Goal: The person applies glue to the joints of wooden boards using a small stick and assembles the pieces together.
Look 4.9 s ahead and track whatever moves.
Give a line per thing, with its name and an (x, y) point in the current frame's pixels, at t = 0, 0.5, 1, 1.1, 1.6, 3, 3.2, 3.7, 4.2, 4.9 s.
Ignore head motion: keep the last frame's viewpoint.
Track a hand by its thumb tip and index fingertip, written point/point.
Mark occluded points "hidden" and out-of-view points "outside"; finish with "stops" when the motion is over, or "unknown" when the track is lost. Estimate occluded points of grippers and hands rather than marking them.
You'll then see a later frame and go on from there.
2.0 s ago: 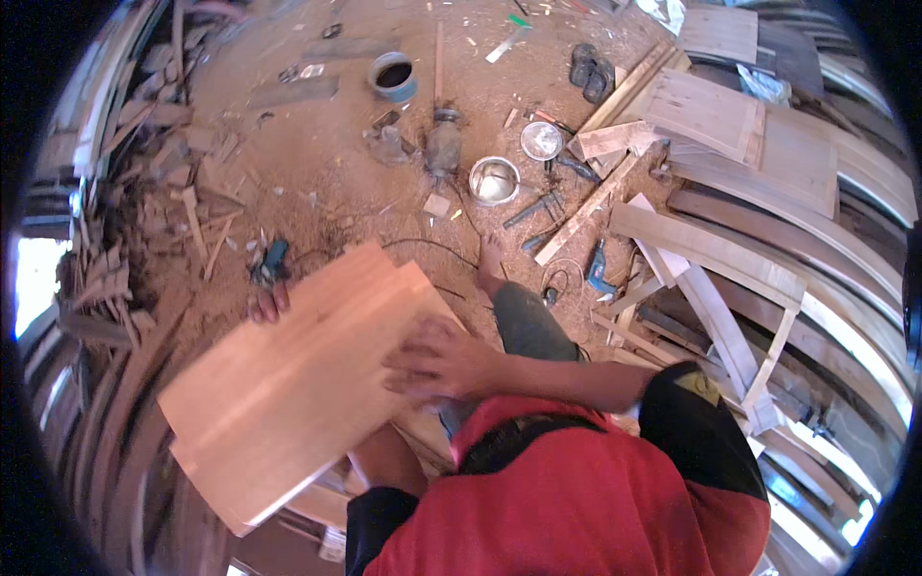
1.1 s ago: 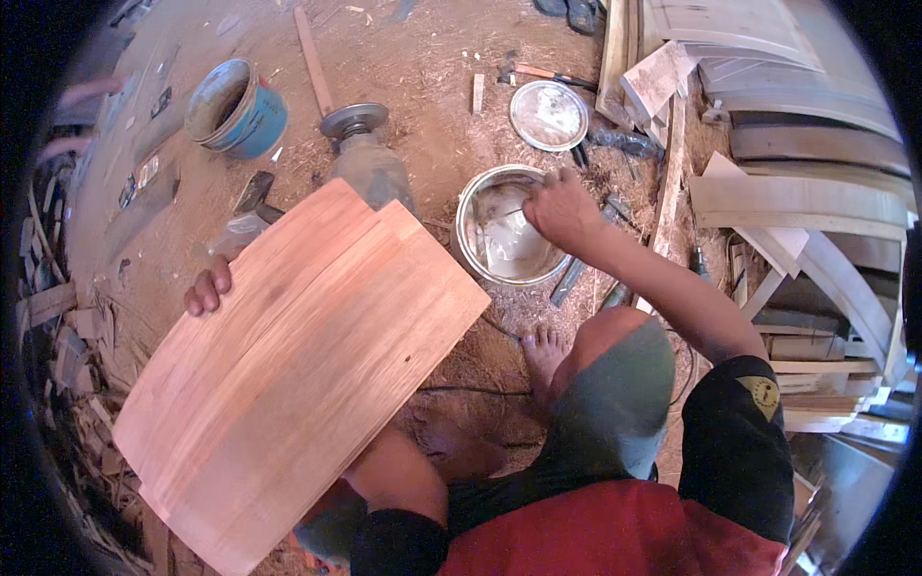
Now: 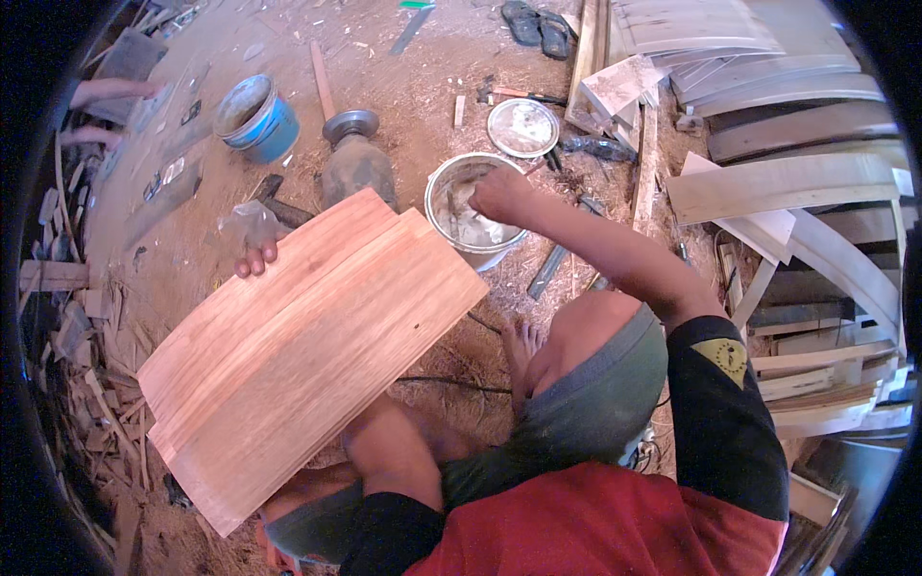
wide wooden board with tenons: (310, 350) (313, 342) (348, 300) (349, 301) (343, 301) (299, 341) (304, 337) (301, 343) (226, 267) (243, 200)
small glue stick: (473, 213) (529, 187) (521, 185) (508, 183) (504, 210) (430, 191) (438, 186) (477, 225) (524, 164) (472, 207)
left hand: (219, 296)/(217, 264) (240, 272)/(242, 247) (266, 239)/(276, 224) (265, 238)/(276, 223) (256, 248)/(262, 234) (221, 270)/(215, 235) (224, 265)/(218, 225) (214, 278)/(211, 226) (183, 321)/(179, 264) (180, 265)/(188, 243)
right hand: (484, 206)/(490, 208) (551, 184)/(551, 181) (545, 193)/(537, 184) (538, 193)/(525, 181) (539, 216)/(523, 204) (458, 201)/(446, 196) (461, 197)/(447, 191) (493, 235)/(478, 229) (542, 183)/(534, 172) (478, 204)/(481, 206)

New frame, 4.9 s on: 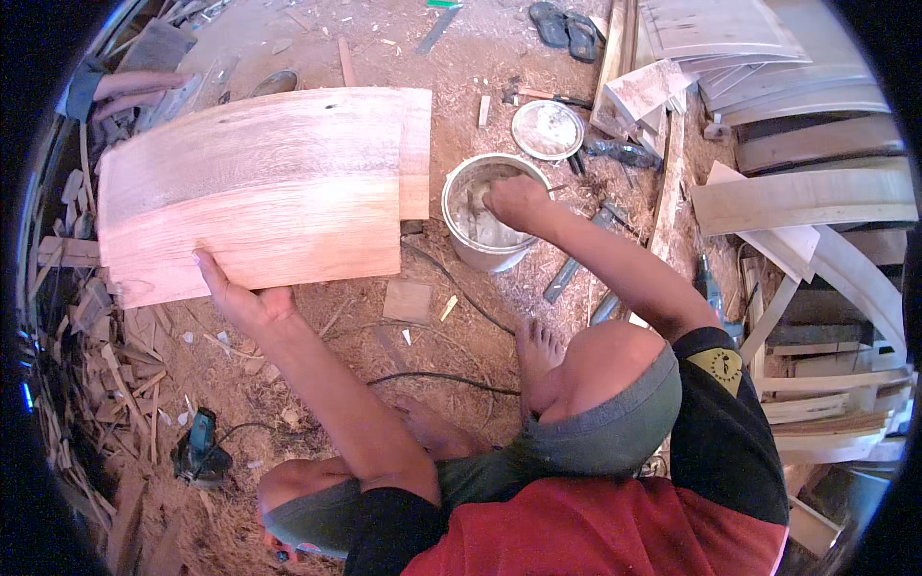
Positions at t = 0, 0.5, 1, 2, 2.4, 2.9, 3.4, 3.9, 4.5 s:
wide wooden board with tenons: (259, 192) (274, 199) (324, 198) (331, 193) (329, 188) (302, 194) (289, 203) (281, 207) (238, 214)
small glue stick: (490, 206) (505, 226) (544, 151) (502, 193) (510, 176) (465, 238) (463, 168) (438, 172) (529, 175)
left hand: (196, 250)/(205, 230) (210, 258)/(219, 236) (262, 235)/(272, 228) (263, 235)/(275, 221) (263, 236)/(273, 224) (252, 243)/(262, 227) (248, 249)/(256, 231) (249, 246)/(258, 230) (215, 251)/(220, 249)
right hand: (495, 203)/(498, 206) (508, 214)/(516, 212) (576, 162)/(564, 153) (530, 209)/(512, 191) (533, 203)/(520, 190) (457, 215)/(450, 203) (472, 182)/(463, 174) (443, 167)/(439, 159) (543, 184)/(546, 186)

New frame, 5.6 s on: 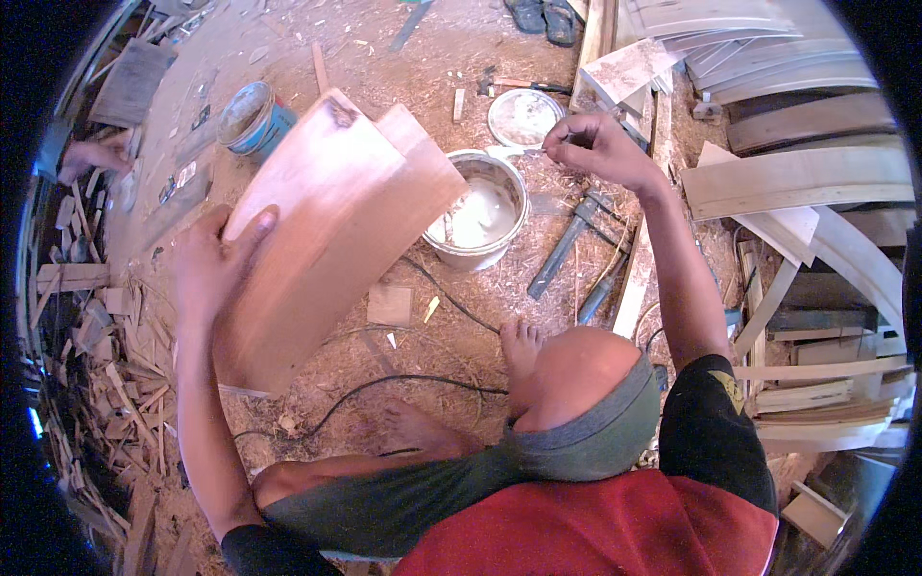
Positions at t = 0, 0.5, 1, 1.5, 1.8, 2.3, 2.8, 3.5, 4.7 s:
wide wooden board with tenons: (329, 238) (340, 237) (335, 244) (320, 227) (267, 221) (270, 229) (268, 229) (300, 276) (316, 270)
small glue stick: (530, 150) (470, 133) (475, 165) (511, 197) (474, 181) (429, 193) (511, 145) (454, 206) (486, 205)
left hand: (270, 215)/(239, 231) (298, 219)/(267, 226) (289, 237)/(259, 237) (245, 241)/(216, 249) (193, 280)/(163, 268) (193, 283)/(175, 275) (210, 282)/(179, 283) (264, 320)/(245, 309) (275, 317)/(240, 291)
right hand: (553, 152)/(551, 153) (485, 134)/(479, 126) (488, 172)/(477, 162) (526, 202)/(519, 194) (497, 191)/(490, 185) (446, 200)/(448, 195) (525, 167)/(517, 163) (476, 202)/(480, 202) (513, 209)/(505, 204)

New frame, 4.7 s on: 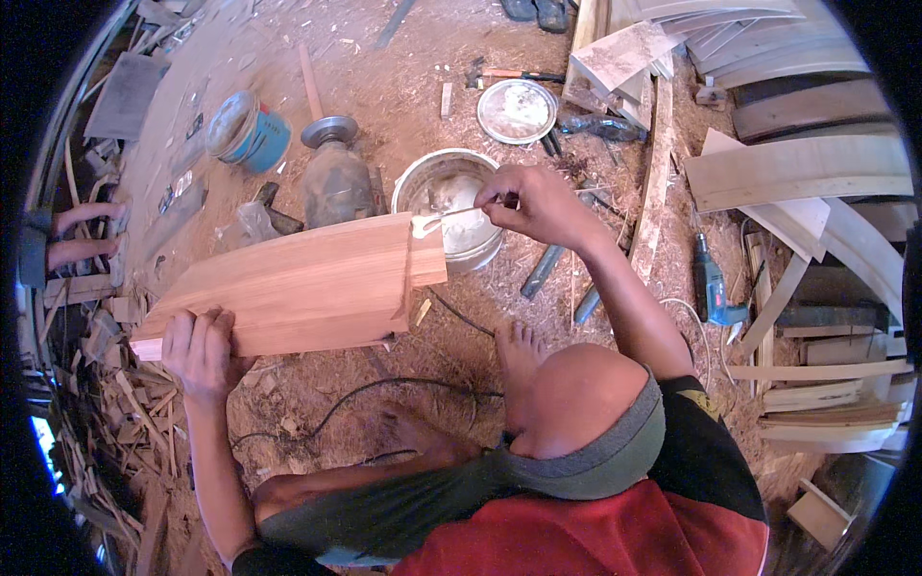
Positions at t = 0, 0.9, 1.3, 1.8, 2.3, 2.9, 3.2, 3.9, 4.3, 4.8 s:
wide wooden board with tenons: (292, 288) (299, 287) (287, 285) (283, 289) (293, 293) (294, 303) (268, 293) (134, 303) (65, 428) hidden
small glue stick: (464, 210) (472, 219) (458, 241) (459, 209) (440, 219) (451, 207) (466, 170) (387, 220) hidden hidden
left hand: (256, 336)/(221, 313) (262, 343)/(216, 307) (260, 329)/(218, 305) (258, 332)/(213, 311) (262, 346)/(213, 318) (254, 353)/(210, 327) (221, 342)/(177, 332) (117, 347)/(126, 360) unknown
right hand: (493, 214)/(484, 208) (509, 224)/(499, 215) (498, 243)/(488, 235) (492, 206)/(484, 191) (457, 219)/(444, 215) (464, 205)/(452, 202) (499, 166)/(495, 164) (425, 219)/(415, 182) unknown

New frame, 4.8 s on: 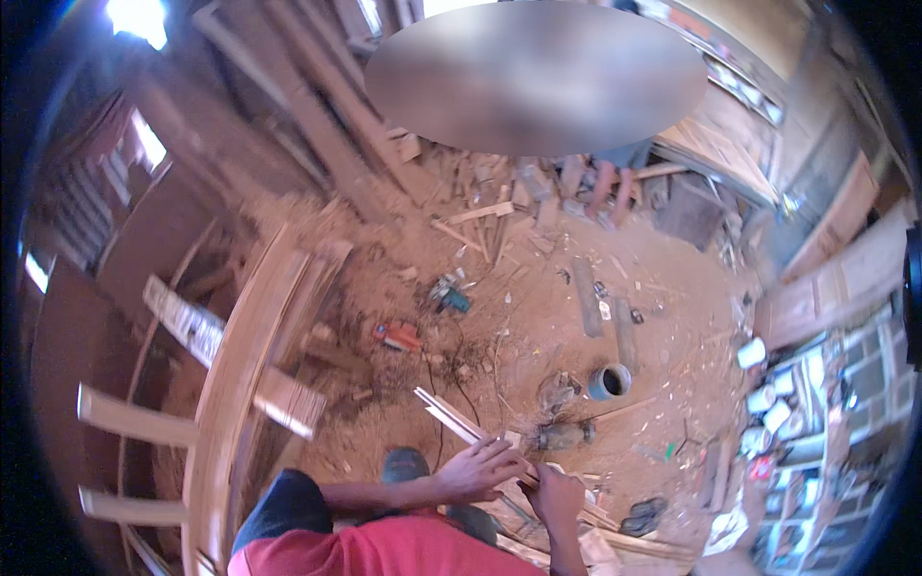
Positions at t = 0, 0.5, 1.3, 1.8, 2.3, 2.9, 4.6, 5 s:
wide wooden board with tenons: (497, 451) (351, 431) (216, 261) (208, 191) (207, 198) (214, 199) (226, 204) (231, 205)
left hand: (505, 491)/(521, 467) (375, 445)/(362, 424) (228, 309)/(219, 301) (212, 217)/(204, 222) (212, 222)/(202, 230) (219, 219)/(209, 228) (228, 219)/(217, 226) (227, 221)/(215, 227)
right hand: (520, 485)/(538, 472) (329, 456)/(324, 444) (245, 237)/(258, 224) (226, 160)/(231, 147) (221, 166)/(224, 158) (231, 165)/(231, 160) (243, 164)/(247, 163) (244, 166)/(248, 165)

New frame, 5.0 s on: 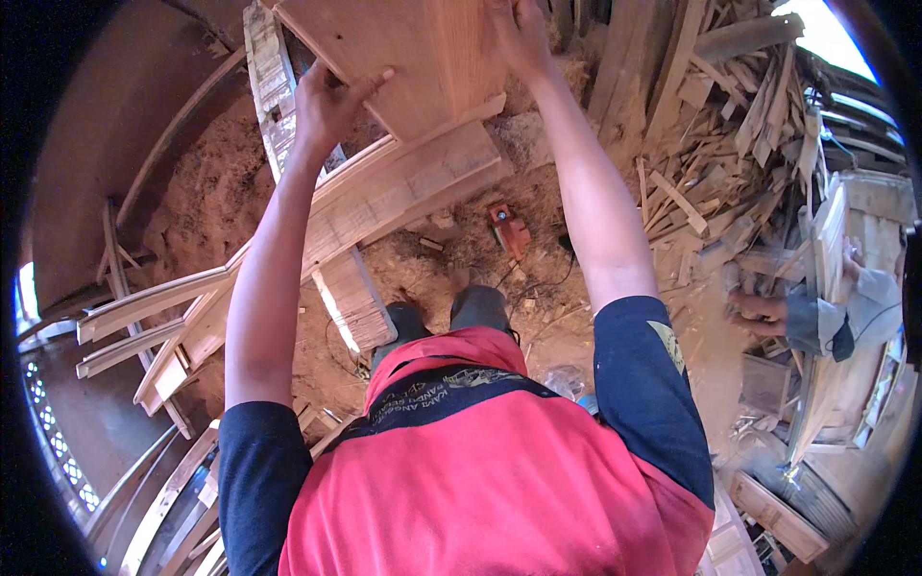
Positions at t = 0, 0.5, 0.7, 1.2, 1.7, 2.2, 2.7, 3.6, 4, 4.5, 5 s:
narrow wooden board with tenons: (170, 377) (170, 377) (170, 377) (170, 377) (170, 377) (170, 379) (172, 446) (483, 499) (543, 462) (520, 422) (515, 435)
left hand: (387, 76)/(360, 61) (346, 162)/(306, 146) (336, 311)/(311, 297) (308, 437)/(320, 433) (383, 483)/(393, 473) (346, 469)/(356, 455) (319, 478)/(330, 465) (465, 479)/(481, 472) (542, 431)/(543, 417) (531, 392)/(536, 384) (534, 405)/(544, 400)
right hand: outside (522, 339)/(525, 340) (513, 378)/(516, 376) (355, 357)/(359, 348) (191, 357)/(199, 349) (179, 346)/(191, 340) (159, 431)/(154, 426) (365, 503)/(370, 505) (448, 469)/(453, 468) (485, 425)/(484, 426) (491, 433)/(490, 432)

